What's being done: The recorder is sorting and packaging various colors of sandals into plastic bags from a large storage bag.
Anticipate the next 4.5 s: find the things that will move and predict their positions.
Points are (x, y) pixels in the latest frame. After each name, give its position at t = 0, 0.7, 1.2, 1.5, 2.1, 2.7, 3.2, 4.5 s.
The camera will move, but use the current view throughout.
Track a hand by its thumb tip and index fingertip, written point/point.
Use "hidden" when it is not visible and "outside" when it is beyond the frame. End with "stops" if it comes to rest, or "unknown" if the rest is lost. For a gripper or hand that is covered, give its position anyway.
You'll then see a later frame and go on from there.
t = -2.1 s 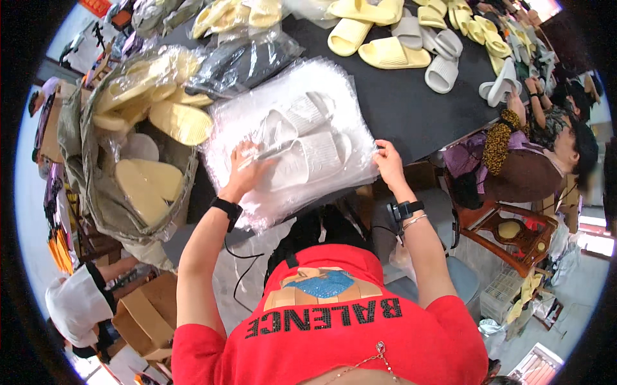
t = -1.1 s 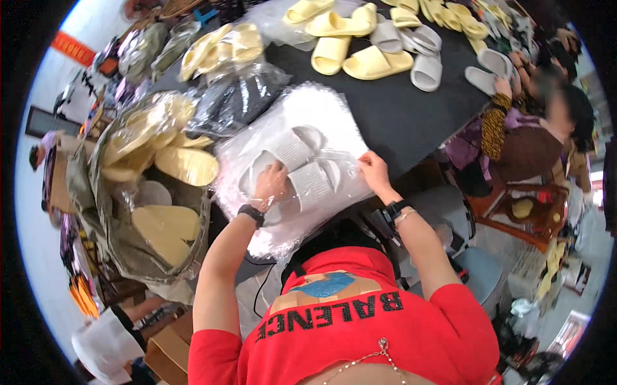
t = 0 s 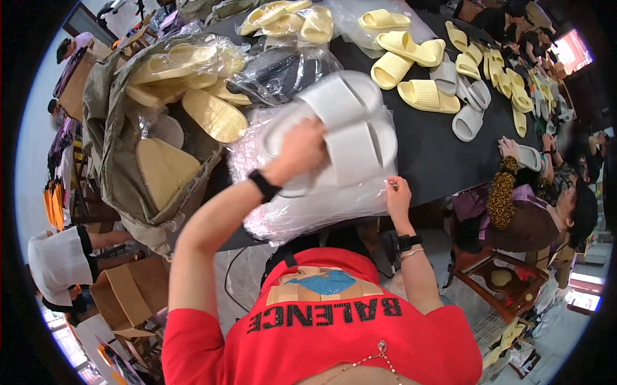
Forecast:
pair of grey sandals: (333, 135) (308, 149) (258, 164) (299, 159) (435, 100) (434, 106) stops
clear plastic bag: (323, 178) (335, 177) (335, 177) hidden hidden hidden hidden hidden
left hand: (316, 144)/(319, 133) (307, 159)/(309, 153) (255, 175)/(255, 170) (293, 173)/(295, 167) (313, 179)/(313, 154) (281, 174)/(270, 159) (242, 165)/(228, 161) (192, 159)/(188, 151)
right hand: (389, 184)/(390, 179) (353, 189)/(357, 174) (348, 193)/(351, 168) (351, 170)/(354, 141) (439, 128)/(452, 124) (379, 170)/(398, 149) (364, 158)/(382, 145) (349, 189)/(351, 164)

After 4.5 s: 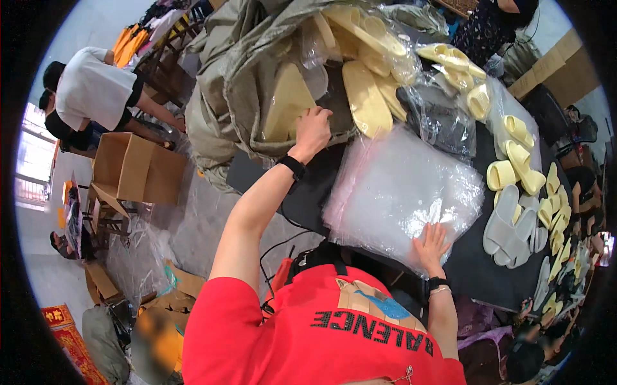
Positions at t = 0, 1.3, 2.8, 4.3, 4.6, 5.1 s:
pair of yellow sandals: (288, 101) (410, 203) (402, 192) (334, 170) (361, 107) (412, 188)
clear plastic bag: (290, 98) (413, 204) (397, 202) (404, 226) (410, 219) (408, 218)
left hand: (326, 121)/(327, 111) (368, 178)/(380, 171) (337, 193)/(329, 174) (322, 171)/(326, 165) (357, 119)/(360, 99) (415, 195)/(416, 190)
right hand: (414, 243)/(429, 225) (442, 232)/(446, 226) (441, 221)/(443, 221) (446, 251)/(448, 251) (439, 251)/(453, 246) (389, 257)/(406, 234)

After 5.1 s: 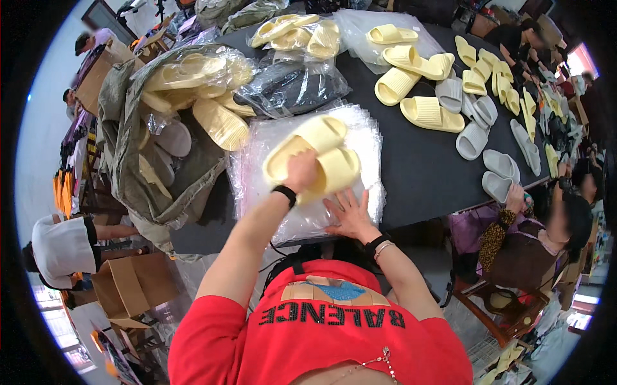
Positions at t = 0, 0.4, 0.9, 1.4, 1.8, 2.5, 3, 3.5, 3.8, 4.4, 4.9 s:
pair of yellow sandals: (313, 159) (300, 193) (225, 193) (345, 161) (481, 74) stops
pair of yellow sandals: (223, 120) (223, 120) (223, 120) (223, 120) (223, 120) (223, 120) (223, 120) (223, 121) (224, 111) (223, 115) (184, 120)
clear plastic bag: (225, 120) (225, 120) (225, 120) (225, 120) (225, 120) (225, 120) (225, 120) (224, 120) (223, 113) (223, 114) (180, 118)
left hand: (312, 165)/(310, 160) (295, 195)/(294, 190) (216, 201)/(214, 199) (315, 183)/(317, 171) (300, 197)/(301, 188) (258, 192)/(241, 180) (244, 179)/(228, 164) (231, 136)/(233, 141) (194, 121)/(195, 124) (226, 121)/(229, 120) (157, 148)/(163, 134)
right hand: (328, 231)/(329, 202) (329, 231)/(328, 200) (327, 220)/(331, 189) (379, 183)/(383, 163) (427, 138)/(440, 126) (372, 171)/(386, 166) (353, 190)/(364, 163) (334, 217)/(343, 187) stops

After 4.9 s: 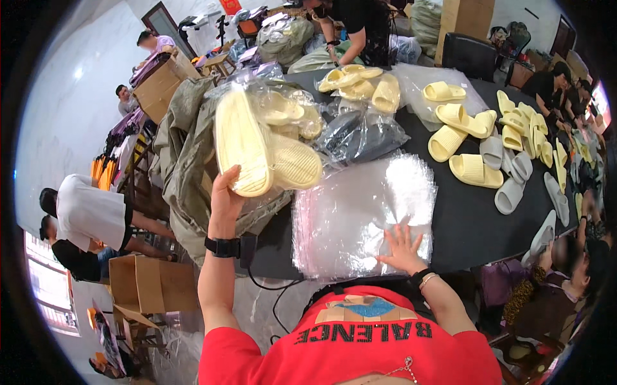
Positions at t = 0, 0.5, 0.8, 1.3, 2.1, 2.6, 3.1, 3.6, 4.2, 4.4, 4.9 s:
pair of yellow sandals: (260, 149) (363, 206) (368, 209) (354, 212) (385, 233) (362, 236) (362, 236) (359, 233) (349, 230) (321, 233) (258, 183)
clear plastic bag: (265, 147) (363, 201) (370, 204) (362, 208) (395, 231) (373, 237) (375, 241) (373, 238) (357, 241) (359, 245) (361, 245)
left hand: (236, 168)/(241, 157) (369, 242)/(373, 218) (354, 206)/(355, 186) (361, 214)/(360, 200) (369, 210)/(365, 212) (334, 239)/(355, 218) (352, 247)/(362, 233) (363, 234)/(370, 226) (351, 235)/(353, 227) (318, 241)/(317, 236) (254, 195)/(249, 191)

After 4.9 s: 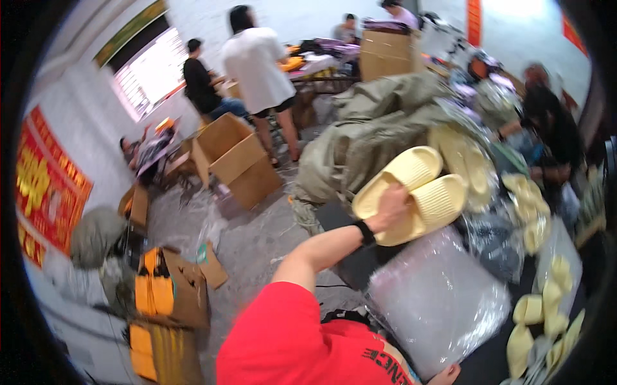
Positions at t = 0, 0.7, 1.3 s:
pair of yellow sandals: (412, 195) (449, 299) (440, 295)
left hand: (410, 202)/(409, 195) (450, 306)/(452, 302) (443, 305)/(444, 301)
right hand: (453, 365)/(457, 363) (440, 361)/(445, 360) (464, 322)/(474, 312)

